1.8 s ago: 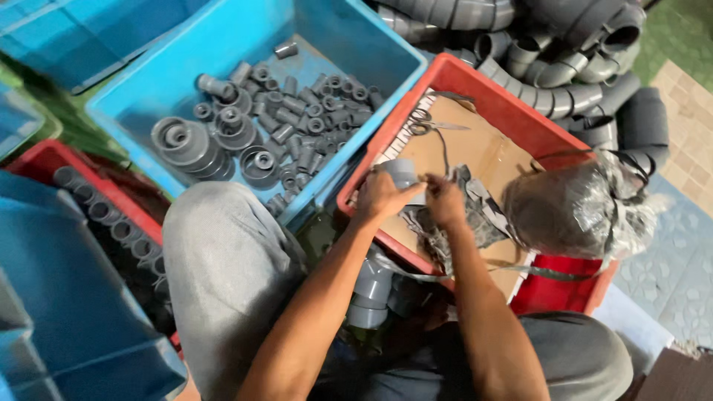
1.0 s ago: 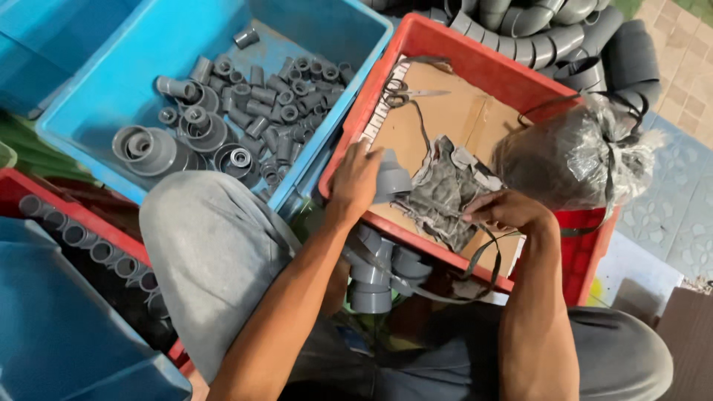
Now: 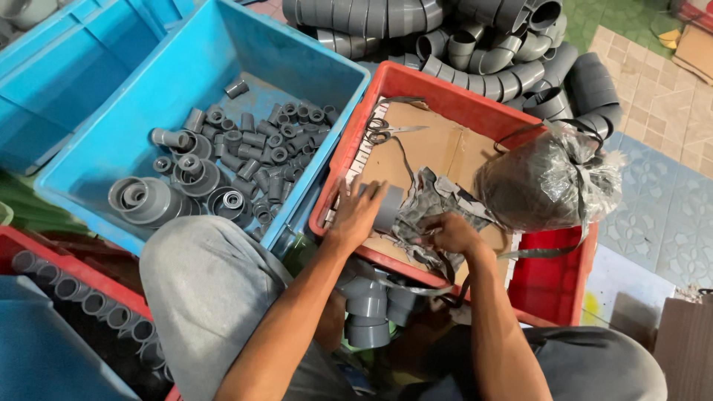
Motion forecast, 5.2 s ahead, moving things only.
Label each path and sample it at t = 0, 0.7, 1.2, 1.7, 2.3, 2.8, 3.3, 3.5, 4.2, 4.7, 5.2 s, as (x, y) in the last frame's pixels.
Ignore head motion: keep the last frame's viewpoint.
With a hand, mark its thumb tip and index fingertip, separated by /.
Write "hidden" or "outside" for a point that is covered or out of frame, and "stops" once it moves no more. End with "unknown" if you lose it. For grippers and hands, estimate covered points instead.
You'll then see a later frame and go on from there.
gray PVC reducer fitting: (385, 208) (389, 213) (390, 216) (408, 226) (393, 278) (384, 290) (375, 290) (365, 284) (354, 276) stops
long dark tying strap: (448, 267) (444, 258) (417, 249) (373, 207) (386, 218) (426, 217) (411, 214) (373, 220) (355, 168) (291, 217) hidden
left hand: (370, 239)/(387, 190) (354, 229)/(372, 190) (352, 214)/(354, 219) (355, 171)/(370, 182) (342, 149)/(368, 155) (414, 251)/(419, 239) (422, 244)/(420, 251) (383, 182)/(388, 186) (348, 177)/(343, 177) (259, 179)/(261, 182) (239, 223)/(209, 220)
right hand: (419, 249)/(417, 242) (439, 246)/(435, 240) (417, 194)/(422, 183) (416, 213)/(416, 202) (392, 219)/(382, 249) (481, 155)/(459, 185) (473, 141)/(445, 169) (397, 181)/(382, 198) (371, 202)/(368, 198) (320, 175)/(333, 158) (225, 198)/(223, 192)

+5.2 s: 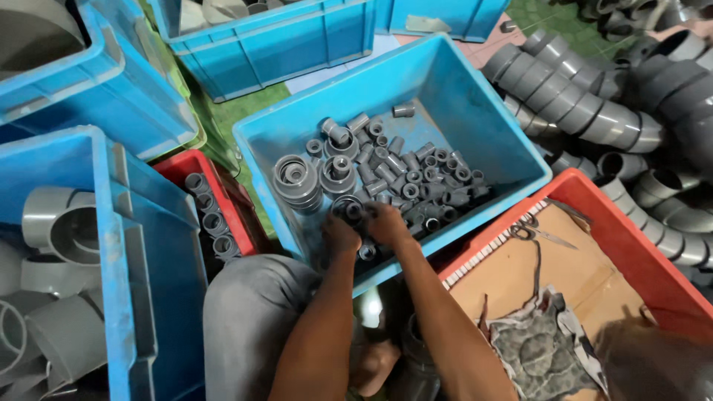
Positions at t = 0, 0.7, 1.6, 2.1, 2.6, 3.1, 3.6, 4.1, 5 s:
gray PVC reducer fitting: (349, 214) (362, 201) (439, 220) (502, 303) (486, 304) (503, 305) (489, 305) (482, 295) (482, 291)
long dark tying strap: hidden hidden (459, 281) (481, 340) (495, 361) (484, 364) (497, 376) (491, 377) (485, 387)
left hand: (353, 233)/(329, 216) (383, 217)/(350, 193) (442, 201)/(429, 211) (545, 291)/(486, 283) (513, 288)/(460, 280) (508, 298)/(492, 270) (461, 324)/(516, 303) (458, 305)/(496, 282) (453, 301)/(492, 276)
right hand: (360, 211)/(359, 204) (383, 182)/(380, 193) (470, 306)/(460, 305) (546, 333)/(540, 338) (555, 352)/(585, 353) (516, 347)/(516, 337) (542, 356)/(541, 326) (533, 358)/(533, 350) (518, 346)/(517, 336)

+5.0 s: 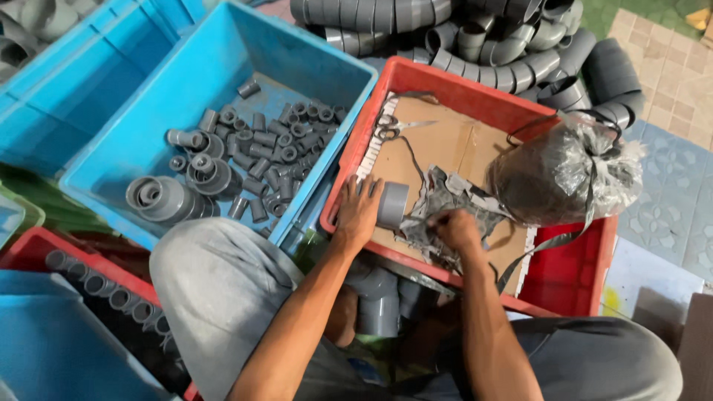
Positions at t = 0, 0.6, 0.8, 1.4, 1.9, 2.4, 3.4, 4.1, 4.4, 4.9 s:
gray PVC reducer fitting: (389, 205) (389, 204) (391, 204) (398, 210) (405, 216) (408, 218) (402, 217) (429, 250) (431, 273) (418, 304)
long dark tying strap: (429, 278) (448, 214) (443, 211) (462, 254) (453, 260) (460, 253) (433, 274) (408, 179) (413, 192) (425, 193)
left hand: (364, 227)/(381, 187) (373, 238)/(386, 186) (378, 240)/(386, 185) (373, 233)/(390, 190) (385, 243)/(400, 196) (379, 236)/(394, 192) (372, 208)/(376, 211) (364, 200)/(363, 199) (364, 200)/(362, 198) (407, 204)/(388, 212)
right hand: (436, 230)/(432, 224) (477, 226)/(477, 219) (465, 221)/(466, 216) (441, 245)/(438, 237) (438, 235)/(432, 230) (436, 241)/(436, 236) (406, 218)/(425, 194) (461, 218)/(426, 217) (428, 229)/(425, 225) (448, 184)/(428, 197)

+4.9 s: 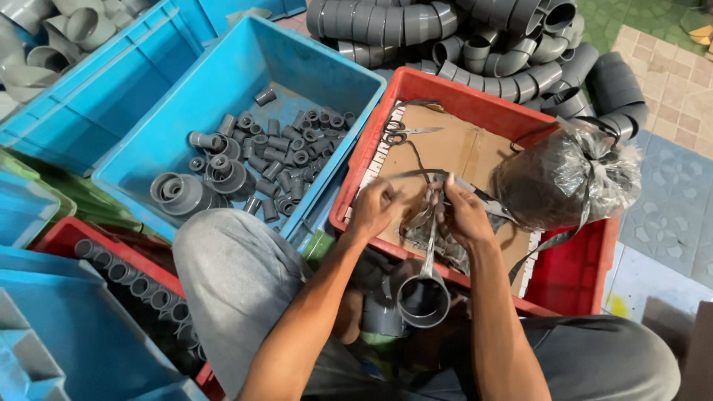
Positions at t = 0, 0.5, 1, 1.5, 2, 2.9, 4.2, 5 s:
gray PVC reducer fitting: (421, 295) (422, 277) (394, 285) (377, 278) (375, 273) (385, 281) (361, 269) (361, 269)
long dark tying strap: (429, 189) (420, 213) (410, 189) (457, 189) (391, 184) (371, 192) (398, 192) (370, 209)
left hand: (411, 200)/(393, 207) (417, 207)/(412, 221) (419, 207)/(414, 215) (423, 253)/(399, 257) (404, 210)/(401, 235) (383, 202)/(373, 224) (371, 211)/(369, 212) (304, 189)/(310, 197)
right hand: (450, 181)/(432, 194) (423, 201)/(415, 229) (395, 252)/(399, 269) (462, 181)/(434, 185) (394, 271)/(385, 247) (381, 296)/(371, 267) (353, 233)/(362, 219) (383, 186)/(393, 182)

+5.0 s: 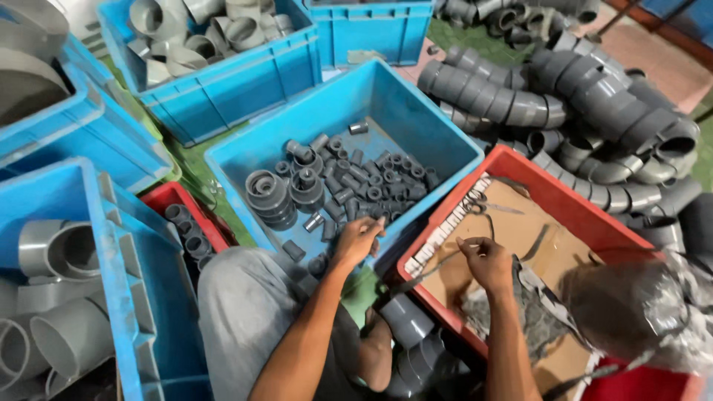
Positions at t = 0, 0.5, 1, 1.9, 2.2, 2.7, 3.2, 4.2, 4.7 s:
short gray PVC reducer fitting: (308, 189) (308, 189) (307, 182) (319, 183) (320, 187) (319, 188) (330, 185) (377, 198) (447, 216)
nested stack of gray fittings: (306, 178) (306, 178) (310, 179) (316, 179) (323, 185) (322, 189) (330, 189) (341, 201) (346, 206)
long dark tying strap: (437, 265) (444, 209) (444, 213) (446, 203) stops
left hand: (386, 226)/(386, 235) (343, 211)/(340, 215) (303, 173)/(294, 161) (337, 195)/(320, 184) (341, 200)/(313, 181) (334, 200)/(326, 192) (343, 209)/(322, 180) (395, 224)/(364, 188) (456, 247)/(438, 218)
right hand: (458, 248)/(467, 247) (363, 203)/(366, 199) (332, 205)/(338, 205) (329, 156)/(324, 180) (328, 152)/(321, 180) (322, 152)/(323, 175) (336, 159)/(346, 166) (390, 172)/(391, 207) (475, 194)/(448, 223)

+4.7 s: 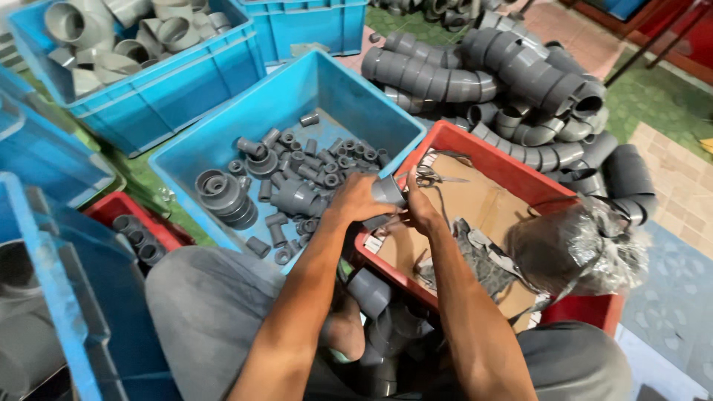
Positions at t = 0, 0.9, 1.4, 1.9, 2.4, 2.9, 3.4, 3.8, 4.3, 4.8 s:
short gray PVC reducer fitting: (388, 193) (413, 228) (426, 246) (446, 252) (441, 239) (420, 237) (428, 239) (435, 232) (433, 236) (427, 244)
long dark tying strap: (392, 181) (396, 179) (429, 197) (464, 214) (446, 243) (432, 270) (442, 272) (459, 312) (456, 267) (455, 261)
left hand: (399, 219)/(382, 196) (426, 236)/(409, 220) (420, 207)/(416, 193) (460, 271)/(423, 260) (459, 245)/(412, 240) (431, 218)/(382, 221) (419, 230)/(416, 214) (408, 251)/(432, 218) (412, 260)/(435, 219) (411, 271)/(432, 228)
right hand: (410, 169)/(393, 200) (409, 173)/(413, 171) (424, 198)/(424, 195) (458, 232)/(457, 234) (461, 256)/(455, 260) (466, 271)/(464, 273) (474, 266)/(472, 274) (505, 277)/(495, 270) (473, 280)/(467, 278) (465, 273)/(466, 269)

